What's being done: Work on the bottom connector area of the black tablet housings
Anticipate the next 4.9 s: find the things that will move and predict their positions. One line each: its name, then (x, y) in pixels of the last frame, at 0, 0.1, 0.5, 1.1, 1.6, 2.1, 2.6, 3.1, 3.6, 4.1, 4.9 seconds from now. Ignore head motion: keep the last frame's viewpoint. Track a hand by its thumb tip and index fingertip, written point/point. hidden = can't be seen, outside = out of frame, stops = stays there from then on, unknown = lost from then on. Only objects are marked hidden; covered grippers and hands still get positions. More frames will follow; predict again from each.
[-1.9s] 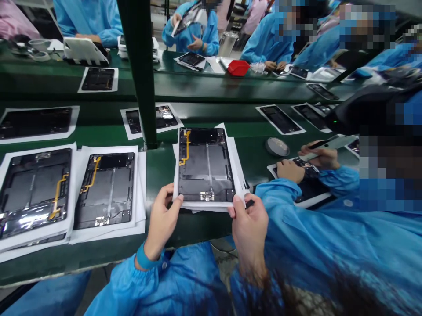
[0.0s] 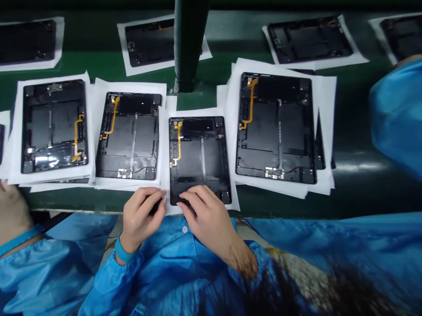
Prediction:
left hand: (162, 199)/(166, 192) (161, 199)/(164, 195) (159, 198)/(163, 195) (161, 198)/(165, 194) (167, 201)/(174, 198) (169, 203)/(174, 201) (169, 203)/(174, 201) (170, 203)/(173, 202) (168, 200)/(170, 201) (168, 201)/(171, 199) (171, 199)/(173, 199)

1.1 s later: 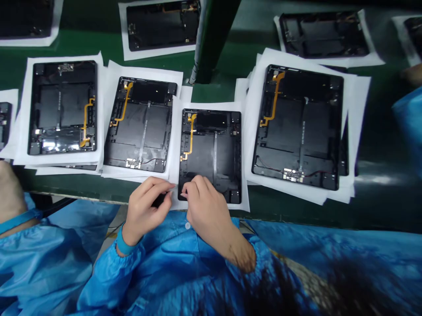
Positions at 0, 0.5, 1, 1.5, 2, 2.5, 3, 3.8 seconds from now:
left hand: (169, 191)/(175, 187) (176, 195)/(184, 192) (177, 197)/(183, 196) (178, 197)/(183, 196) (178, 197)/(182, 196) (176, 194)/(180, 195) (176, 195)/(179, 193) (179, 193)/(181, 193)
right hand: (193, 193)/(186, 196) (194, 194)/(186, 197) (190, 195)/(185, 198) (190, 196)/(186, 196) (188, 193)/(185, 196) (187, 192)/(183, 196) (193, 192)/(187, 190) (190, 205)/(187, 191)

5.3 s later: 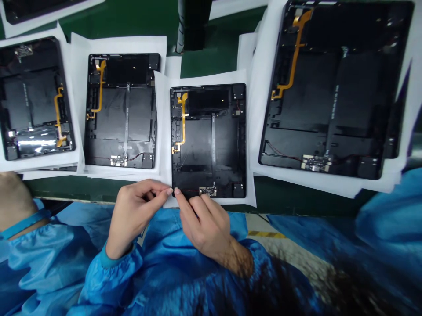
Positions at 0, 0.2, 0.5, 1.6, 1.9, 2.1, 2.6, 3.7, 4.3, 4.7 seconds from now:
right hand: (184, 203)/(177, 189) (182, 205)/(177, 190) (182, 207)/(164, 200) (184, 208)/(176, 189) (187, 206)/(176, 190) (187, 207)/(176, 190) (185, 206)/(172, 195) (190, 209)/(175, 193) (187, 208)/(176, 193) (184, 206)/(177, 192)

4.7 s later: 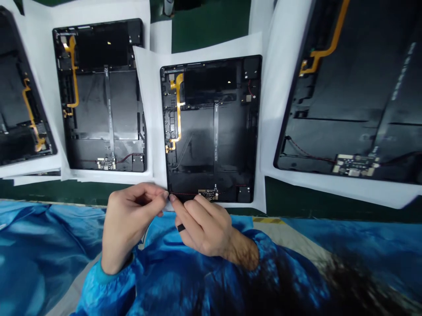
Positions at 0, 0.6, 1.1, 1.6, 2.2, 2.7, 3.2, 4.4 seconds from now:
thin black pry tool: (181, 227) (182, 228) (182, 226) (185, 233) (183, 226) (189, 223) (203, 213) (208, 199)
left hand: (169, 192)/(165, 197) (167, 194)/(165, 195) (168, 193)/(167, 200) (167, 195)/(164, 201) (165, 200)/(165, 197) (168, 199)/(174, 193) (172, 200)/(177, 193) (185, 204)/(190, 193)
right hand: (181, 211)/(172, 197) (181, 211)/(174, 197) (179, 210)/(174, 196) (187, 216)/(175, 197) (184, 213)/(176, 194) (188, 206)/(183, 191) (191, 197)/(187, 198) (201, 198)/(195, 191)

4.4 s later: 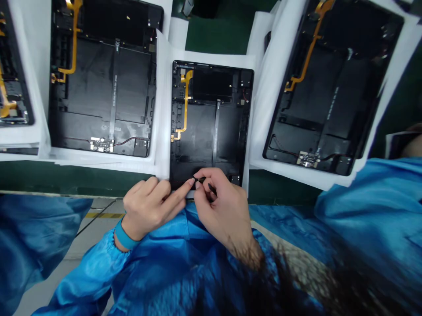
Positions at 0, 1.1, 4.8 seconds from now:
thin black pry tool: (208, 185) (224, 200) (220, 200)
right hand: (200, 185)/(196, 178) (207, 193)/(202, 187) (206, 192)/(200, 187)

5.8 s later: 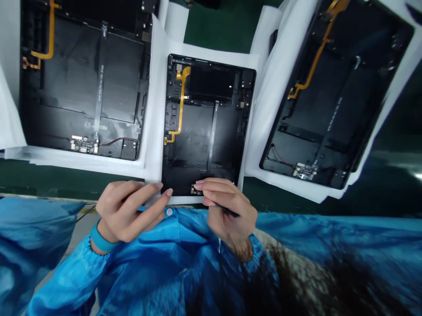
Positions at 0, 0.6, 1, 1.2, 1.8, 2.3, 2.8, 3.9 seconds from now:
thin black pry tool: (224, 208) (204, 225) (202, 229) (206, 231) (206, 230) (204, 231) (203, 229) hidden
left hand: (160, 195)/(169, 192) (171, 198)/(184, 186) (169, 195)/(185, 186) (170, 195)/(183, 186) (168, 194)/(187, 185) (172, 196)/(185, 189) (171, 197)/(186, 188) (167, 199)/(180, 191)
right hand: (207, 196)/(202, 197) (191, 210)/(188, 203) (190, 208)/(190, 214) (194, 211)/(193, 216) (191, 210)/(192, 214) (190, 211)/(192, 214) (191, 208)/(192, 210) unknown

